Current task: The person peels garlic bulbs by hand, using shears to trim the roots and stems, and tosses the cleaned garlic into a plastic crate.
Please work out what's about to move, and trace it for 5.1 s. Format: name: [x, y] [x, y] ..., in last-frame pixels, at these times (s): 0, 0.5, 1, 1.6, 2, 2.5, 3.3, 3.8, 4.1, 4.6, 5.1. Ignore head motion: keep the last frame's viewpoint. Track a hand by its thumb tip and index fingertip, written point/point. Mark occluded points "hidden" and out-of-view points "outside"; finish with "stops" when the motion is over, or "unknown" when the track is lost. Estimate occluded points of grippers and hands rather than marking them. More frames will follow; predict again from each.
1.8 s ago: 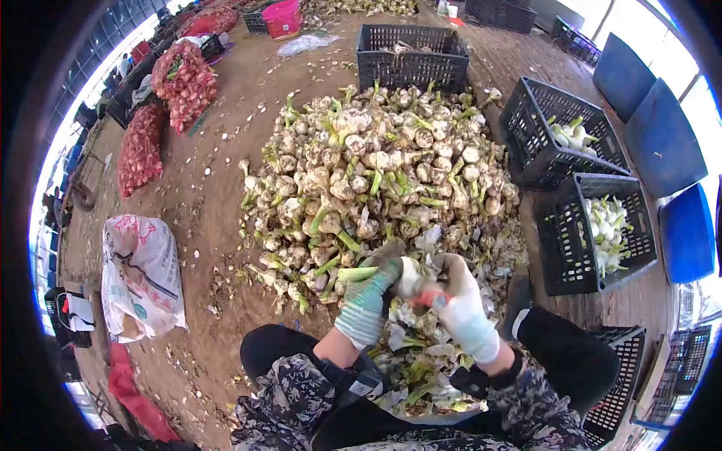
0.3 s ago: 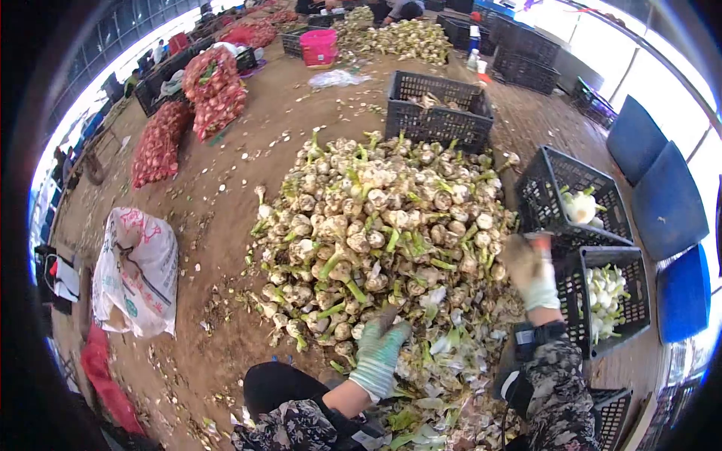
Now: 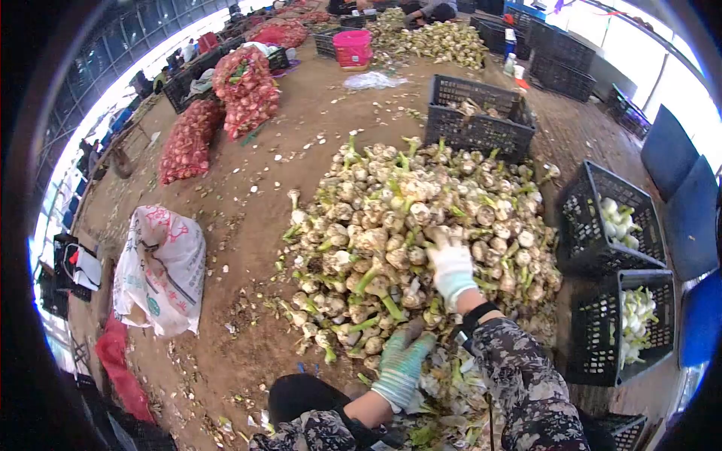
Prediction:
small red-handled cutting tool: [564, 297] [490, 369] [491, 365] [484, 375] [484, 388] [487, 397] [488, 381] [505, 394] [487, 404] [497, 396] [477, 410]
garlic bulb with thick green stem: hidden [451, 368] [459, 361] [462, 360] [461, 367] [456, 360] [465, 386] [464, 385] [466, 385] [464, 382] [458, 380]
left hand: [430, 337]/[420, 322] [421, 345]/[458, 346] [470, 393]/[450, 344] [471, 382]/[452, 338] [457, 367]/[462, 352] [454, 375]/[446, 339] [470, 412]/[478, 360] [466, 407]/[473, 360] [466, 407]/[476, 355] [463, 404]/[474, 370] [468, 386]/[470, 351]
right hand: [440, 265]/[431, 250] [502, 369]/[490, 314] [468, 391]/[473, 364] [482, 369]/[482, 347] [485, 381]/[480, 364] [475, 389]/[480, 365] [494, 383]/[489, 373] [493, 401]/[487, 373] [480, 400]/[487, 381] [488, 391]/[483, 376] [475, 398]/[486, 388]

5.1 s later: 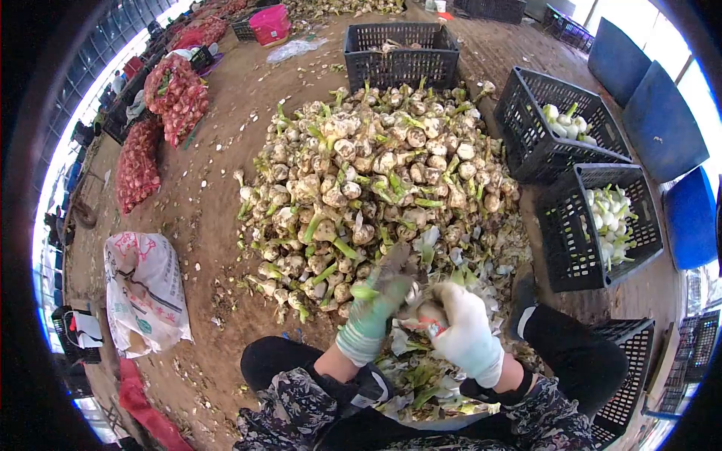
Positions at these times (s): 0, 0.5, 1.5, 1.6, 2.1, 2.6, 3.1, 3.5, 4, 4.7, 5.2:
small red-handled cutting tool: [430, 326] [438, 310] [427, 240] [449, 277] [439, 286] [437, 297] [441, 289] [438, 293] [446, 304] [452, 272] [465, 280]
garlic bulb with thick green stem: [400, 295] [372, 303] hidden hidden hidden hidden hidden hidden hidden hidden hidden
garlic bulb with yellow-green stem: hidden hidden [384, 223] [395, 270] [410, 280] [401, 280] [408, 277] [406, 288] [413, 296] [409, 283] [417, 285]
left hand: [409, 298]/[407, 262] [356, 268]/[376, 240] [349, 251]/[360, 249] [374, 260]/[398, 262] [417, 302]/[396, 256] [402, 290]/[402, 269] [411, 287]/[405, 261] [422, 302]/[411, 266] [428, 318]/[421, 278] [417, 311]/[416, 270] [426, 311]/[419, 272]
right hand: [422, 312]/[432, 298] [429, 298]/[435, 271] [420, 232]/[417, 220] [442, 270]/[437, 250] [417, 294]/[423, 272] [425, 284]/[427, 267] [433, 283]/[433, 265] [443, 275]/[444, 258] [430, 308]/[424, 279] [456, 282]/[457, 273] [451, 283]/[444, 268]

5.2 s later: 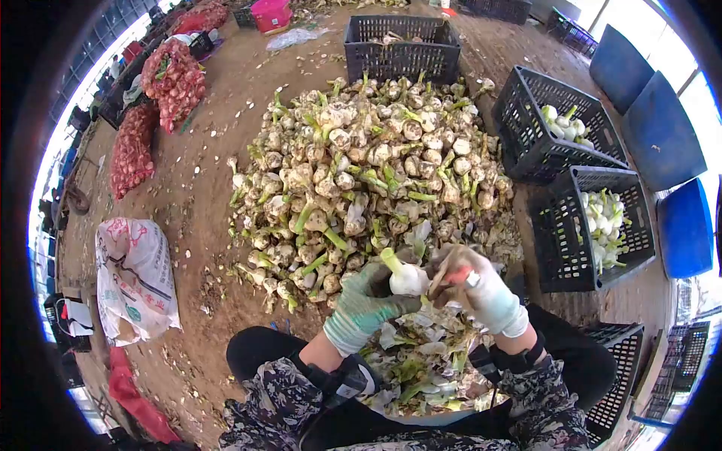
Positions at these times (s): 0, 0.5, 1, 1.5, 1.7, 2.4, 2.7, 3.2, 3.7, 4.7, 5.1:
small red-handled cutting tool: [457, 276] [445, 281] [449, 278] [422, 297] [437, 286] [389, 262] [426, 308] [402, 342] [381, 367] [425, 296] [432, 311]
garlic bulb with yellow-green stem: [407, 278] [406, 275] [406, 276] [382, 282] [376, 282] [372, 296] [378, 312] [353, 345] [353, 335] [402, 294] [397, 297]
left hand: [416, 306]/[410, 266] [416, 299]/[412, 270] [413, 293]/[412, 268] [374, 261]/[394, 253] [363, 257]/[390, 247] [375, 288]/[376, 246] [358, 279]/[382, 249] [330, 312]/[372, 276] [331, 283]/[372, 271] [416, 320]/[396, 260] [406, 326]/[390, 259]
right hand: [442, 278]/[436, 263] [439, 271]/[443, 255] [439, 279]/[440, 260] [418, 292]/[417, 277] [434, 280]/[432, 268] [397, 266]/[395, 252] [426, 304]/[414, 292] [407, 341]/[382, 320] [370, 359]/[366, 331] [413, 287]/[419, 260] [420, 308]/[414, 268]

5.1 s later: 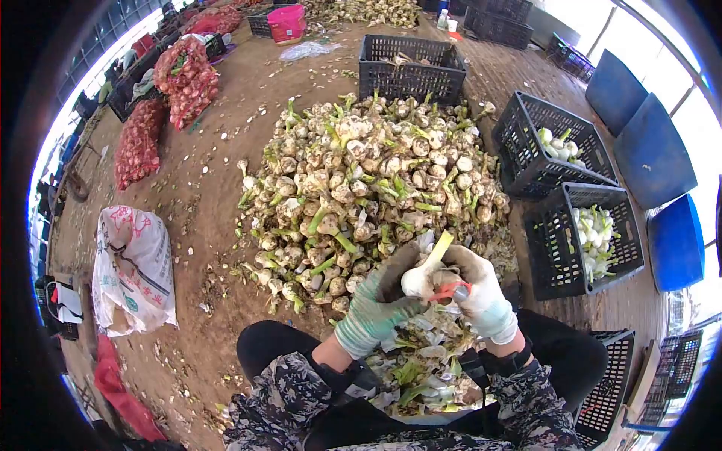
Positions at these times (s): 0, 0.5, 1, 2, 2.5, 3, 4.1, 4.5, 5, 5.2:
small red-handled cutting tool: [450, 291] [446, 282] [455, 279] [461, 318] [448, 287] [439, 296] [420, 292] [445, 295] [431, 318] [425, 299]
garlic bulb with yellow-green stem: [420, 280] [420, 276] [435, 273] [428, 293] [430, 298] [414, 271] [398, 288] [402, 303] [401, 293] [391, 293]
left hand: [429, 304]/[412, 249] [425, 298]/[412, 249] [427, 297]/[429, 264] [437, 312]/[439, 277] [426, 311]/[432, 282] [423, 273]/[416, 246] [399, 260]/[409, 248] [388, 265]/[404, 247] [395, 262]/[393, 241] [385, 265]/[383, 240]
right hand: [443, 283]/[432, 257] [441, 281]/[441, 253] [456, 281]/[452, 258] [457, 305]/[450, 278] [440, 289]/[436, 267] [442, 280]/[446, 265] [416, 300]/[403, 279] [449, 297]/[426, 285] [427, 308]/[420, 294] [428, 296]/[427, 288]

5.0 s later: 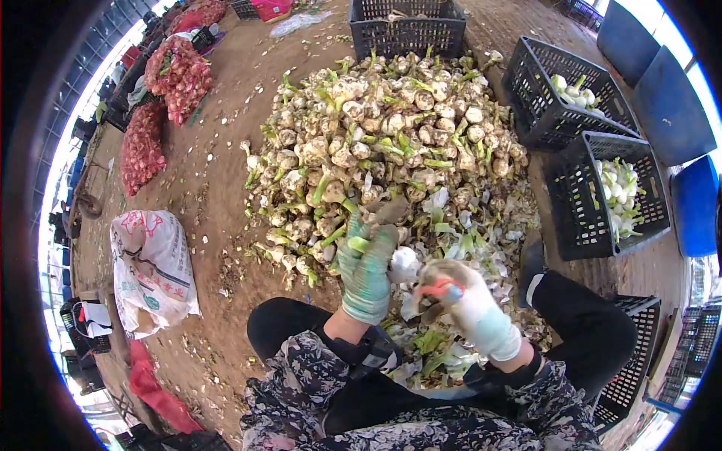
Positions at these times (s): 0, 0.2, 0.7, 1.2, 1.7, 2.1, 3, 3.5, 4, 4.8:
small red-handled cutting tool: [439, 290] [435, 266] [435, 262] [417, 273] [428, 282] [428, 301] [444, 272] [420, 253] [419, 301] [444, 270]
garlic bulb with yellow-green stem: [402, 264] [389, 265] [394, 263] [397, 270] [395, 267] [391, 270] [390, 253] [399, 258] [398, 255] [431, 255]
left hand: [391, 230]/[388, 205] [379, 234]/[377, 205] [365, 227]/[387, 198] [395, 240]/[408, 204] [386, 230]/[394, 199] [386, 217]/[408, 209] [369, 202]/[388, 214] [372, 202]/[386, 222] [372, 208]/[396, 222] [389, 215]/[413, 243]
right hand: [432, 281]/[428, 262] [437, 263]/[436, 254] [424, 261]/[418, 244] [419, 280]/[409, 258] [433, 277]/[410, 259] [420, 300]/[415, 282] [434, 265]/[431, 254] [419, 263]/[410, 247] [407, 309]/[401, 295] [446, 261]/[443, 238]

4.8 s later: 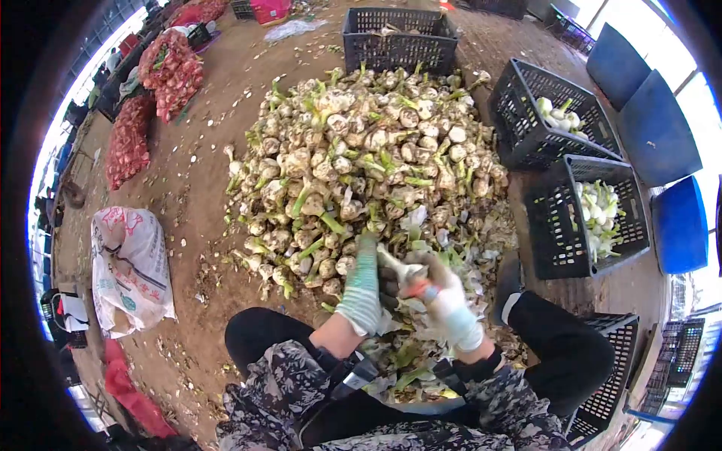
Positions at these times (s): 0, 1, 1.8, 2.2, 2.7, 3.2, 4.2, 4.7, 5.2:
small red-handled cutting tool: [420, 289] [419, 220] [432, 246] [431, 256] [424, 253] [423, 256] [457, 245] [442, 274] [454, 267]
garlic bulb with green stem: hidden hidden [391, 239] [380, 242] [381, 240] [384, 237] [390, 258] [405, 270] [407, 271]
left hand: [367, 233]/[390, 261] [368, 241]/[372, 242] [376, 239]/[386, 227] [389, 258]/[373, 224] [393, 258]/[370, 217] [389, 237]/[384, 221] [395, 288]/[398, 229] [410, 300]/[405, 237] [411, 292]/[417, 255]
right hand: [422, 281]/[420, 258] [420, 210]/[420, 209] [423, 231]/[409, 210] [422, 248]/[416, 227] [410, 240]/[407, 225] [414, 248]/[414, 231] [452, 250]/[446, 232] [427, 269]/[422, 239] [440, 279]/[432, 262]

